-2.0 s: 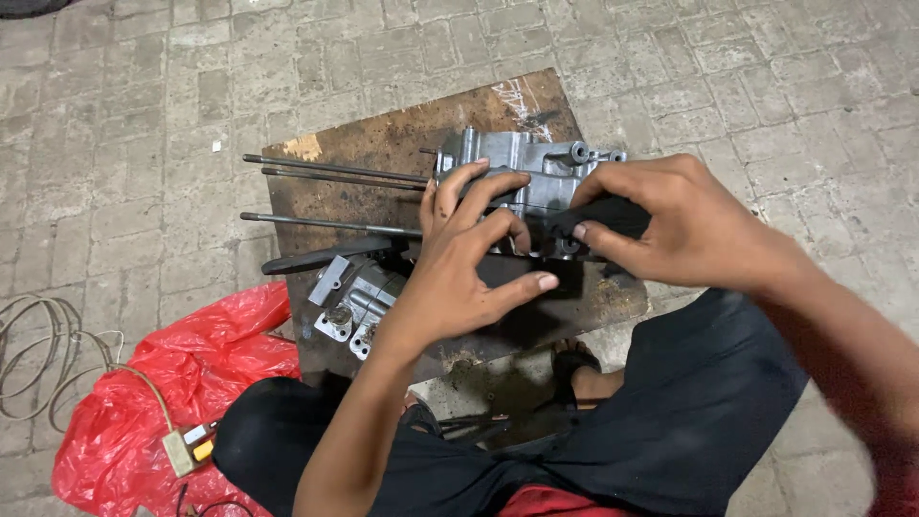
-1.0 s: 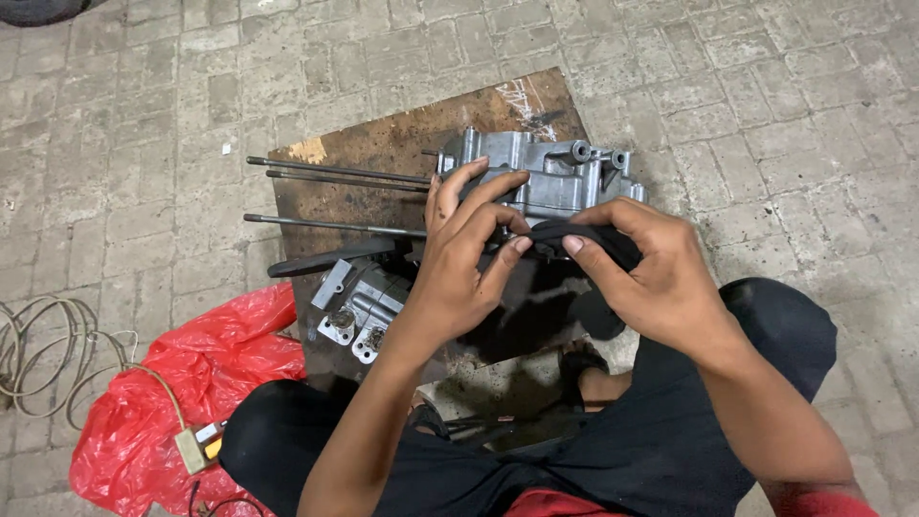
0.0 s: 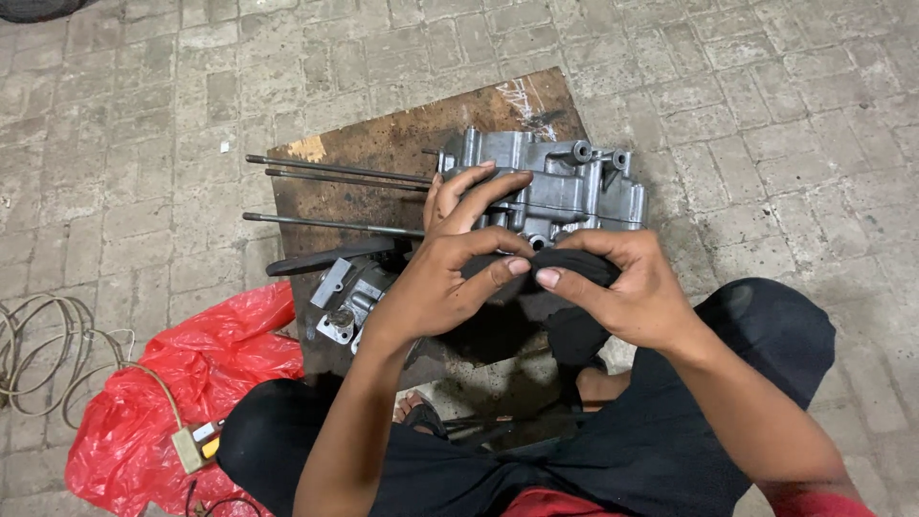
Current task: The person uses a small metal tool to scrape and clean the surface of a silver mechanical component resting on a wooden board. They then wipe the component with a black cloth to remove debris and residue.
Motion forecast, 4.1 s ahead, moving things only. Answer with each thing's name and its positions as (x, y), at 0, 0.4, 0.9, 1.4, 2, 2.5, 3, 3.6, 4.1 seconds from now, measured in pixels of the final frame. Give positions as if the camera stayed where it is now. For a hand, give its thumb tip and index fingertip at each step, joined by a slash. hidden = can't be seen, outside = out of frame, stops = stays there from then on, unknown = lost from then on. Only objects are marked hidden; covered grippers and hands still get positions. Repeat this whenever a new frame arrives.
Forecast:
black cloth: (574, 290) (585, 287) (580, 240) (589, 286) (605, 250) (571, 259) (571, 266) (566, 299) (558, 302)
left hand: (527, 270)/(529, 268) (528, 265)/(518, 261) (531, 278)/(519, 260) (522, 282)/(517, 260) (527, 271)/(519, 255) (526, 242)/(519, 242) (507, 214)/(514, 221) (523, 252)/(522, 244) (513, 240)/(513, 235)
right hand: (551, 280)/(549, 275) (567, 273)/(560, 258) (593, 238)/(596, 220) (594, 256)/(574, 216) (584, 263)/(580, 236) (589, 251)/(570, 226) (581, 264)/(575, 252) (583, 279)/(562, 281) (571, 279)/(550, 285)

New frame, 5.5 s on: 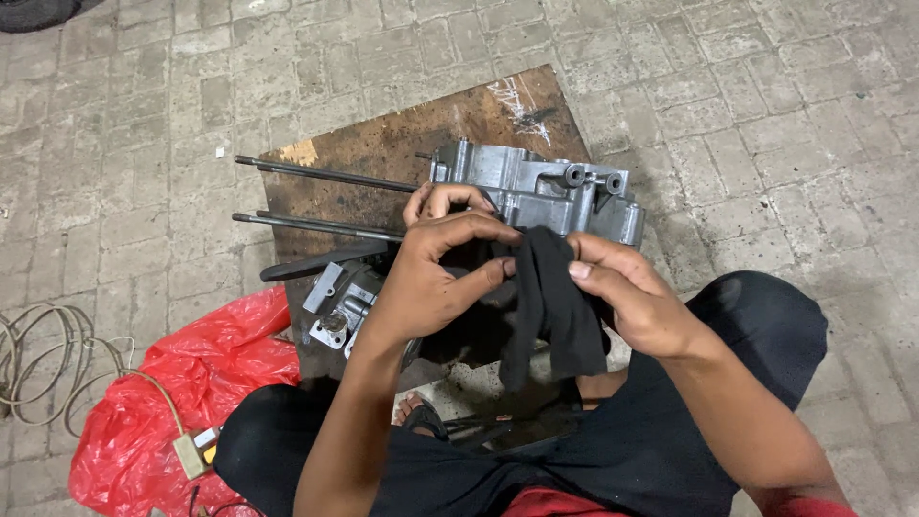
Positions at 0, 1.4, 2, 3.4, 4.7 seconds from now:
black cloth: (550, 302) (547, 320) (541, 317) (532, 306) (693, 230)
left hand: (517, 266)/(518, 240) (483, 270)/(499, 240) (495, 267)/(488, 260) (528, 293)/(539, 243) (524, 275)/(529, 245)
right hand: (582, 275)/(550, 271) (564, 267)/(551, 282) (558, 288)/(547, 312) (535, 279)/(516, 287) (726, 201)/(709, 183)

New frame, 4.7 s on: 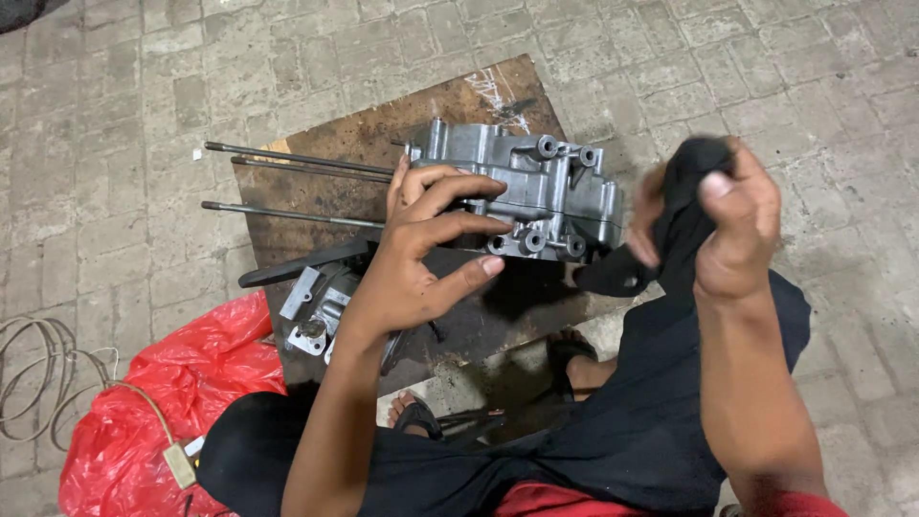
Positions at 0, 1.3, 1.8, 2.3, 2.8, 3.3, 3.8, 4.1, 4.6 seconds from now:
black cloth: (675, 215) (582, 229) (590, 223) (575, 244) (574, 239) (595, 231) (589, 238) stops
left hand: (505, 268)/(509, 238) (517, 235)/(496, 202) (517, 240)/(499, 202) (522, 244)/(498, 220) (518, 247)/(498, 229) (522, 250)/(502, 237) (519, 261)/(496, 249) stops
right hand: (706, 184)/(690, 166) (567, 228)/(561, 215) (574, 228)/(560, 216) (569, 223)/(571, 221) (580, 233)/(586, 236) (568, 231)/(574, 228) (569, 248)/(565, 235) (560, 256)/(560, 239) (563, 243)/(553, 230)

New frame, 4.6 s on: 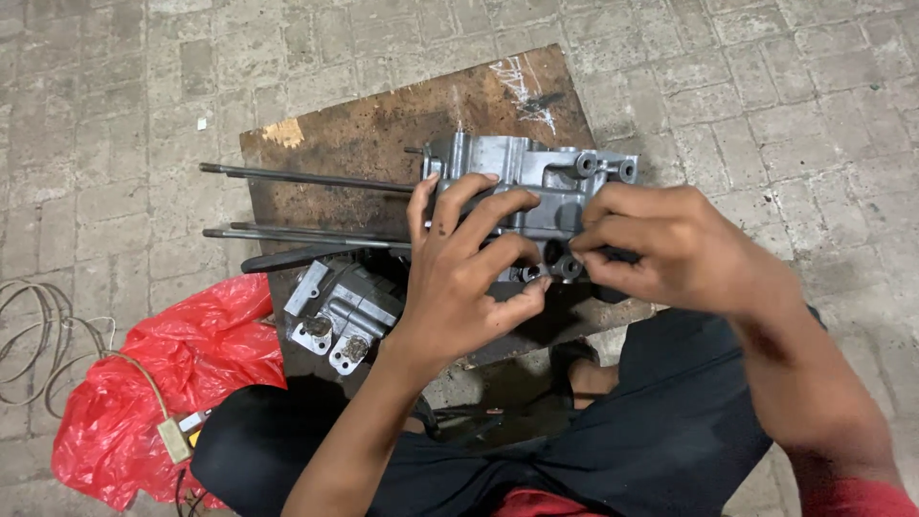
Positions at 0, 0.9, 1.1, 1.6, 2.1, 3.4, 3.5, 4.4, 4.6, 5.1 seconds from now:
black cloth: (612, 261) (657, 255) (652, 266) (615, 277) (608, 270) (655, 252) (633, 259) (588, 301) (599, 304) (592, 310)
left hand: (543, 284)/(522, 268) (542, 286)/(519, 271) (541, 290)/(522, 271) (543, 292)/(533, 255) (541, 297)/(536, 236) (551, 286)/(541, 232) (551, 288)/(541, 234) (539, 292)/(537, 237) (540, 296)/(534, 236) (528, 310)/(533, 226)
right hand: (591, 262)/(582, 249) (624, 269)/(626, 251) (617, 269)/(616, 258) (593, 279)/(594, 270) (577, 277)/(572, 267) (622, 258)/(626, 238) (601, 263)/(599, 251) (575, 287)/(578, 272) (579, 287)/(583, 280) (568, 298)/(580, 294)

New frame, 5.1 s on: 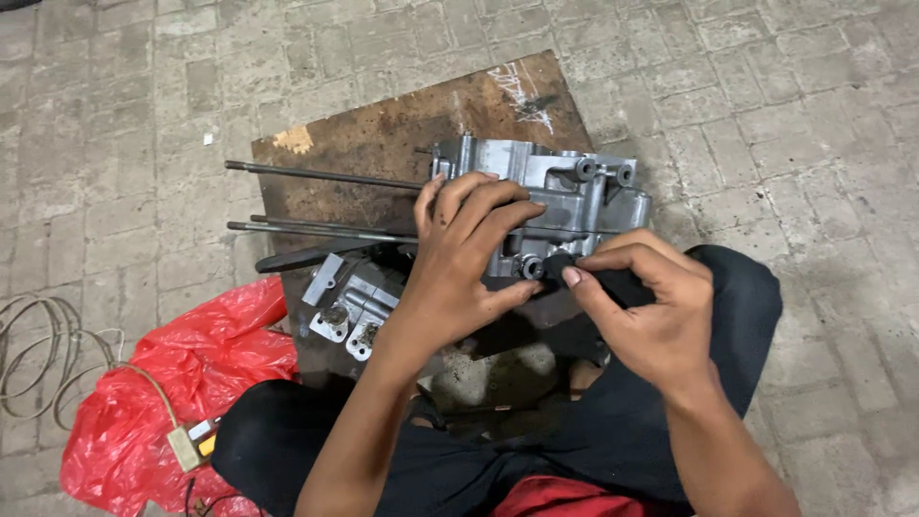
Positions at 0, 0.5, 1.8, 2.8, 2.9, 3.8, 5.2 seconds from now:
silver engine crankcase with long studs: (534, 205) (532, 203) (519, 189) (530, 201) (530, 200) (522, 191) (520, 192)
black cloth: (597, 287) (564, 268) (548, 259) (586, 288) (587, 290) (534, 266) (540, 280)
left hand: (536, 293)/(540, 211) (530, 279)/(534, 194) (510, 242)/(535, 185) (537, 277)/(545, 188) (530, 270)/(543, 182) (502, 258)/(530, 182) (494, 275)/(525, 173)
right hand: (574, 277)/(585, 273) (547, 261)/(554, 257) (529, 244)/(533, 238) (562, 284)/(569, 249) (555, 284)/(559, 256) (508, 260)/(521, 226) (523, 270)/(515, 242)

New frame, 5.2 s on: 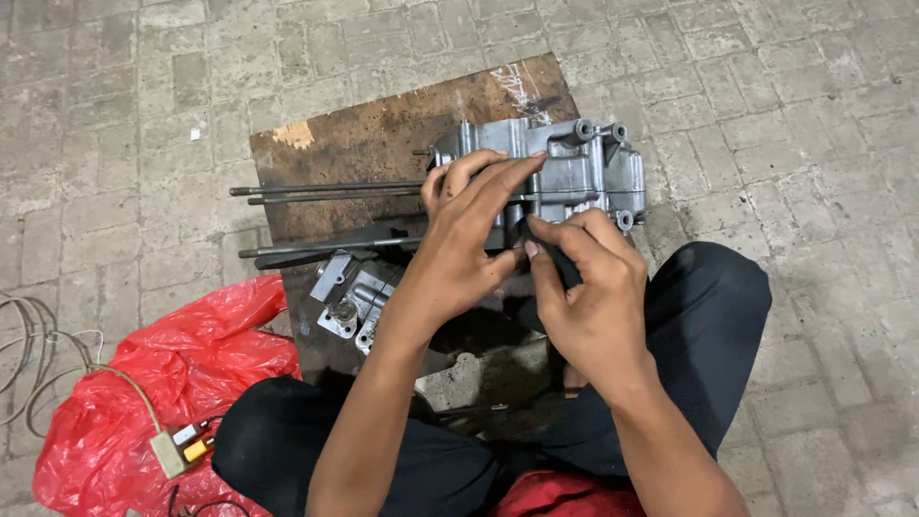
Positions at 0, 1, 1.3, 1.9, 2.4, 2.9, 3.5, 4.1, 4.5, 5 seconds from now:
black cloth: (557, 264) (578, 270) (548, 255) (583, 249) (586, 228) (532, 197) (569, 209) (565, 253) (579, 269) (524, 231)
left hand: (508, 263)/(544, 160) (522, 269)/(544, 176) (503, 262)/(545, 179) (528, 249)/(532, 164) (517, 238)/(518, 170) (518, 245)/(516, 183) (527, 245)/(516, 186) (512, 255)/(512, 204) (511, 265)/(513, 202) (510, 249)/(513, 203)
right hand: (539, 255)/(533, 228) (555, 260)/(554, 232) (533, 244)/(534, 215) (564, 235)/(571, 198) (558, 218)/(559, 203) (545, 200)/(546, 203) (557, 202)/(559, 196) (541, 237)/(538, 215) (544, 264)/(541, 245) (542, 232)/(539, 218)

